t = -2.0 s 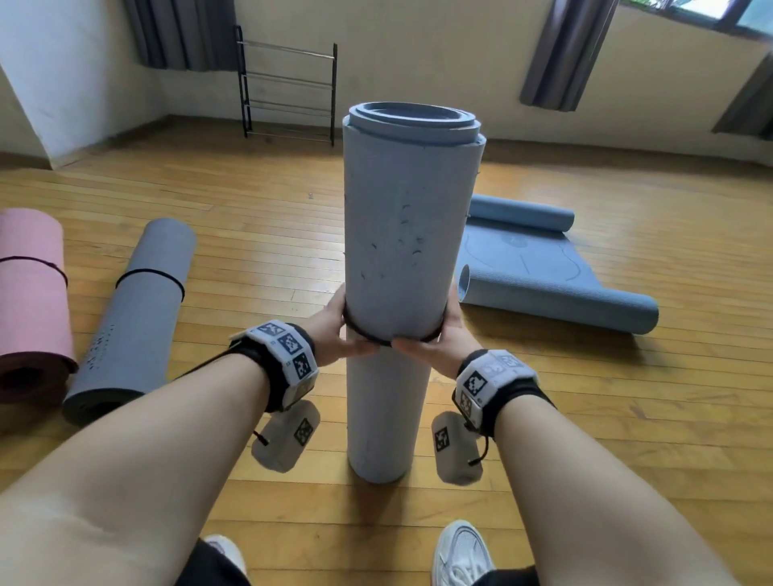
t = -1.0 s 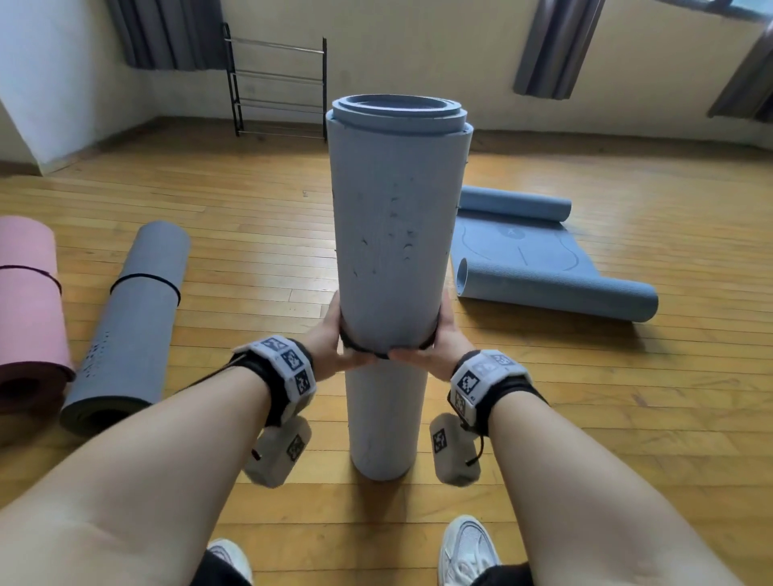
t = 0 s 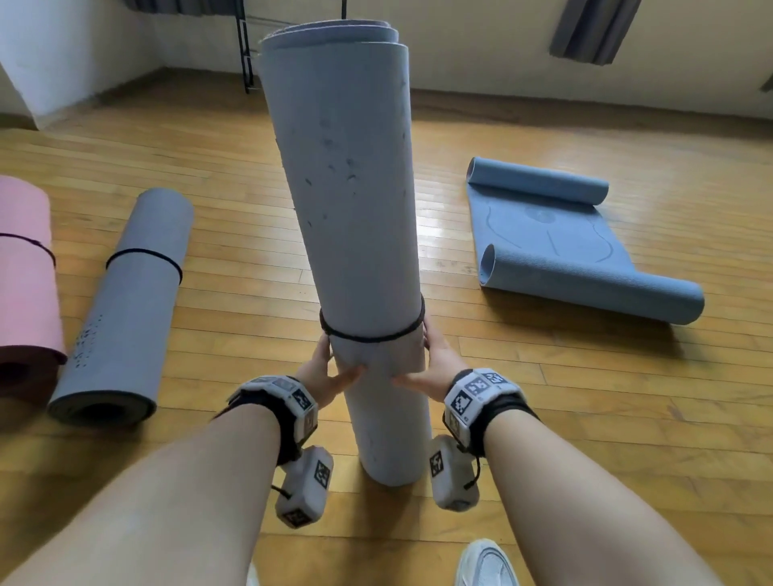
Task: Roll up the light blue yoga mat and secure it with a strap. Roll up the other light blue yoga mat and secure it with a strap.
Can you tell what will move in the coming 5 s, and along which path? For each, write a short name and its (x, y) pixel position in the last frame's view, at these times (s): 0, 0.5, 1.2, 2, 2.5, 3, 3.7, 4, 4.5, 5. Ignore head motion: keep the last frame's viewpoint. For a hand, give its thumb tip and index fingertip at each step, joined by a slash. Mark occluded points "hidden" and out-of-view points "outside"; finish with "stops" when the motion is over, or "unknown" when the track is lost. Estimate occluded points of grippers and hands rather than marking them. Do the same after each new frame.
light blue scuffed yoga mat: (365, 254) (304, 311) (280, 315) (272, 286) stops
black elastic strap: (372, 340) (288, 285) (277, 270) stops
light blue yoga mat with alignment lines: (553, 237) (553, 237) (553, 237) (553, 237) (553, 237) (553, 237) (555, 260) (544, 270) (512, 302) (512, 318)
left hand: (369, 365)/(337, 328) (324, 374)/(298, 350) (279, 390)/(246, 369) (322, 310)/(306, 261) (403, 294)/(392, 264) (444, 288)/(436, 270) (448, 304)/(441, 290) (442, 284)/(429, 276) (419, 326)/(415, 314) (418, 343)/(410, 337)
right hand: (393, 377)/(415, 307) (358, 404)/(383, 358) (301, 405)/(306, 368) (488, 363)/(488, 320) (527, 325)/(540, 283) (523, 293)/(535, 257) (523, 295)/(515, 279) (490, 294)/(488, 284) (468, 337)/(475, 325) (488, 425)/(496, 395)

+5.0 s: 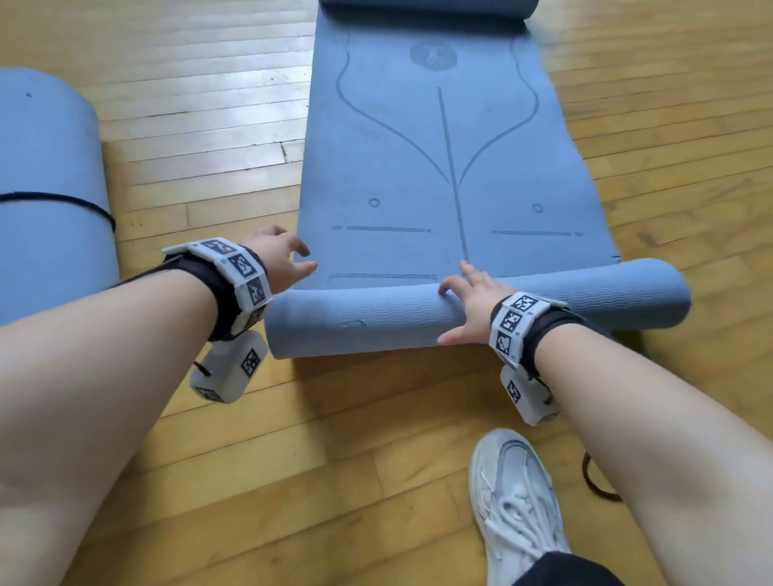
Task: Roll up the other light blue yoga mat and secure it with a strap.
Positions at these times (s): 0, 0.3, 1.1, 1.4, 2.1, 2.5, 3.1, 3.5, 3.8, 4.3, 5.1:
light blue yoga mat with alignment lines: (449, 175) (464, 175) (441, 110) (435, 124) (459, 186) (460, 221) (466, 263) (467, 265) (466, 262) (441, 278) (443, 281)
left hand: (313, 262)/(302, 254) (320, 302)/(314, 255) (346, 254)/(334, 209) (311, 235)/(296, 193) (357, 332)/(356, 269) (364, 395)/(365, 329) (365, 398)/(378, 349) (365, 394)/(386, 350) (363, 376)/(385, 344) (322, 406)/(344, 374) (362, 388)/(374, 359)
right hand: (439, 341)/(443, 294) (478, 405)/(469, 337) (427, 214)/(446, 162) (406, 197)/(432, 196) (453, 399)/(439, 334) (505, 387)/(484, 325) (520, 396)/(497, 352) (515, 395)/(498, 354) (504, 390)/(497, 356) (481, 425)/(461, 392) (488, 388)/(461, 360)

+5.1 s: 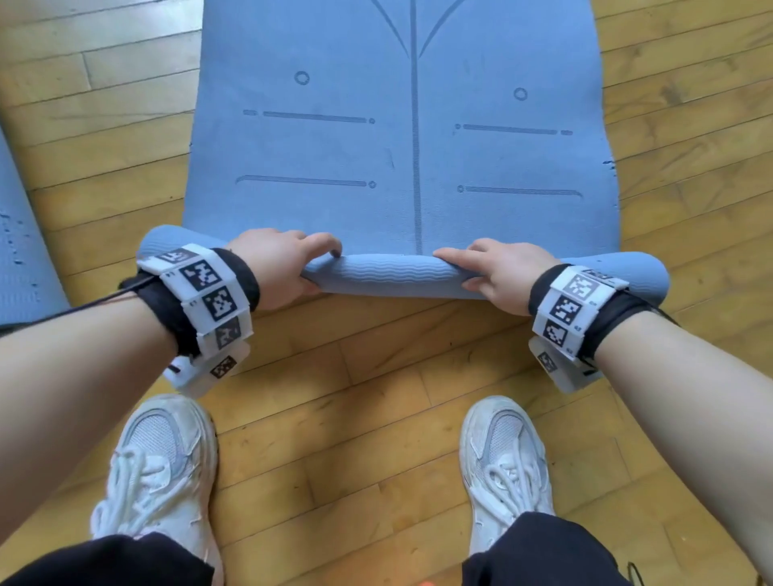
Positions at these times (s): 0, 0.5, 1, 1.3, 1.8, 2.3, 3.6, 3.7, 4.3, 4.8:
light blue yoga mat with alignment lines: (413, 145) (412, 139) (413, 142) (412, 138) (411, 134) (410, 123) (423, 128) (423, 124) (423, 119) (421, 111)
left hand: (321, 277)/(334, 246) (322, 261)/(322, 233) (321, 270)/(325, 236) (323, 255)/(324, 224) (303, 272)/(322, 220) (309, 264)/(307, 205) (328, 284)/(322, 245) (326, 285)/(316, 251) (323, 269)/(317, 218) (306, 258)/(316, 205)
right hand: (463, 273)/(434, 244) (451, 261)/(431, 224) (455, 267)/(442, 240) (451, 253)/(442, 221) (466, 273)/(455, 226) (465, 262)/(467, 218) (512, 283)/(518, 246) (511, 287)/(518, 261) (509, 260)/(510, 230) (506, 256)/(508, 205)

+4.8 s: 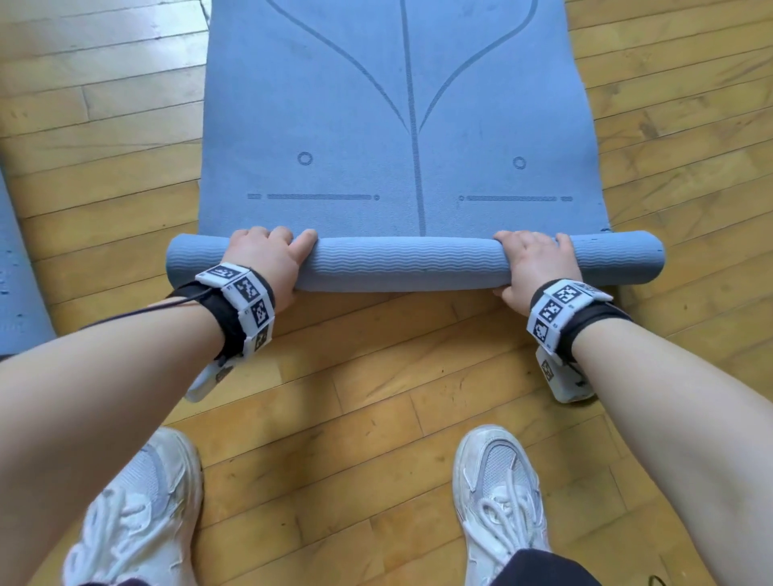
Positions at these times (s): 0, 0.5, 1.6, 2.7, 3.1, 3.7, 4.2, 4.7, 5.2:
light blue yoga mat with alignment lines: (411, 145) (409, 164) (409, 141) (406, 156) (403, 150) (403, 137) (421, 168) (422, 162) (417, 150)
left hand: (298, 285)/(309, 233) (304, 312)/(315, 268) (309, 282)/(349, 225) (313, 310)/(343, 235) (307, 294)/(318, 226) (296, 272)/(321, 203) (333, 321)/(359, 261) (350, 340)/(364, 256) (340, 314)/(359, 241)
right hand: (495, 283)/(496, 233) (450, 334)/(462, 259) (504, 275)/(488, 225) (460, 312)/(468, 237) (455, 297)/(463, 220) (462, 271)/(459, 205) (498, 312)/(491, 251) (489, 303)/(481, 230) (463, 301)/(466, 219)

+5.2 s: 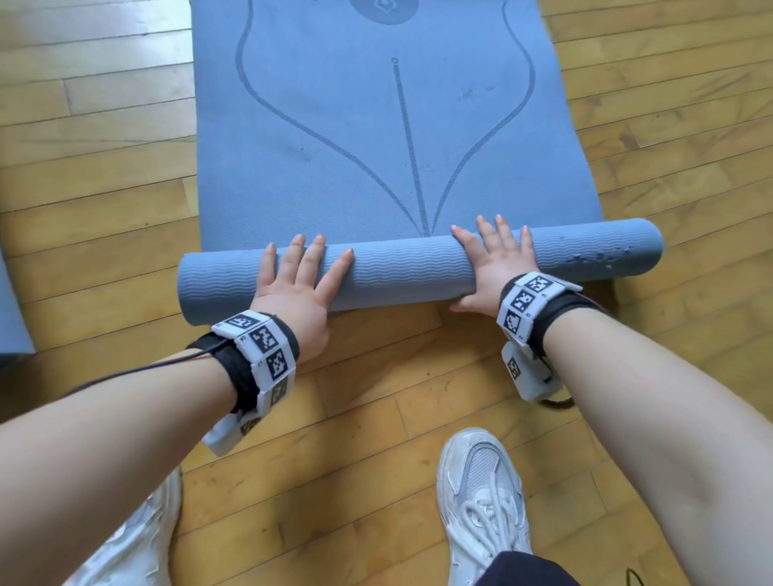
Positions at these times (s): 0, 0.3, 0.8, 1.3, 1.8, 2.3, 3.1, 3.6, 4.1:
light blue yoga mat with alignment lines: (406, 155) (405, 154) (402, 149) (390, 167) (386, 155) (385, 148) (385, 144) (393, 154) (390, 151)
left hand: (328, 317)/(347, 243) (312, 303)/(343, 231) (316, 288)/(343, 222) (325, 325)/(345, 257) (330, 301)/(337, 223) (316, 295)/(328, 210) (296, 281)/(324, 212) (310, 324)/(340, 247) (340, 322)/(338, 233)
right hand: (450, 305)/(454, 224) (467, 296)/(475, 217) (482, 275)/(473, 216) (473, 301)/(456, 239) (435, 302)/(424, 228) (427, 290)/(429, 206) (455, 267)/(441, 203) (450, 301)/(450, 226) (447, 294)/(443, 212)

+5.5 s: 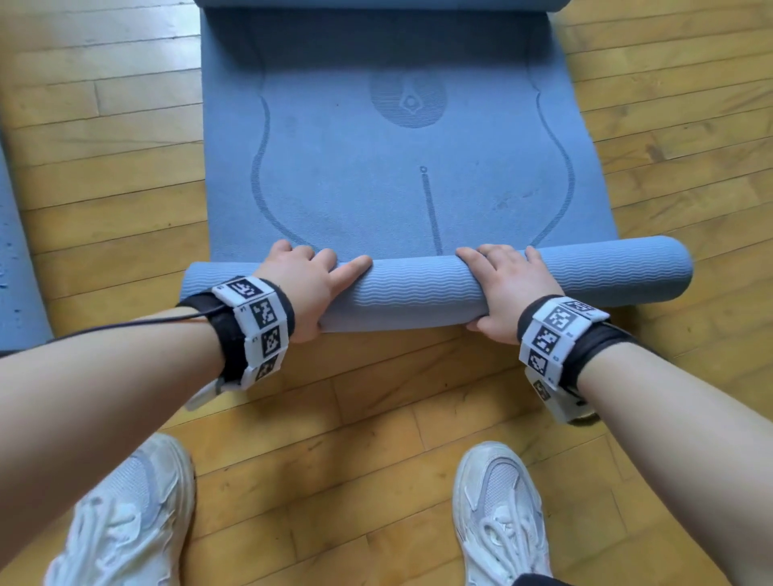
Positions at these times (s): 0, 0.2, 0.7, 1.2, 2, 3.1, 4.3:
light blue yoga mat with alignment lines: (418, 167) (418, 166) (415, 165) (407, 169) (401, 166) (400, 135) (406, 145)
left hand: (327, 314)/(369, 250) (329, 319)/(365, 245) (374, 328)/(375, 238) (337, 322)/(363, 250) (367, 248)/(349, 195) (320, 285)/(332, 197) (354, 310)/(359, 206)
right hand: (465, 319)/(458, 245) (462, 316)/(452, 240) (471, 235)/(484, 210) (454, 243)/(464, 269) (440, 257)/(454, 214) (461, 274)/(455, 196) (440, 302)/(454, 206)

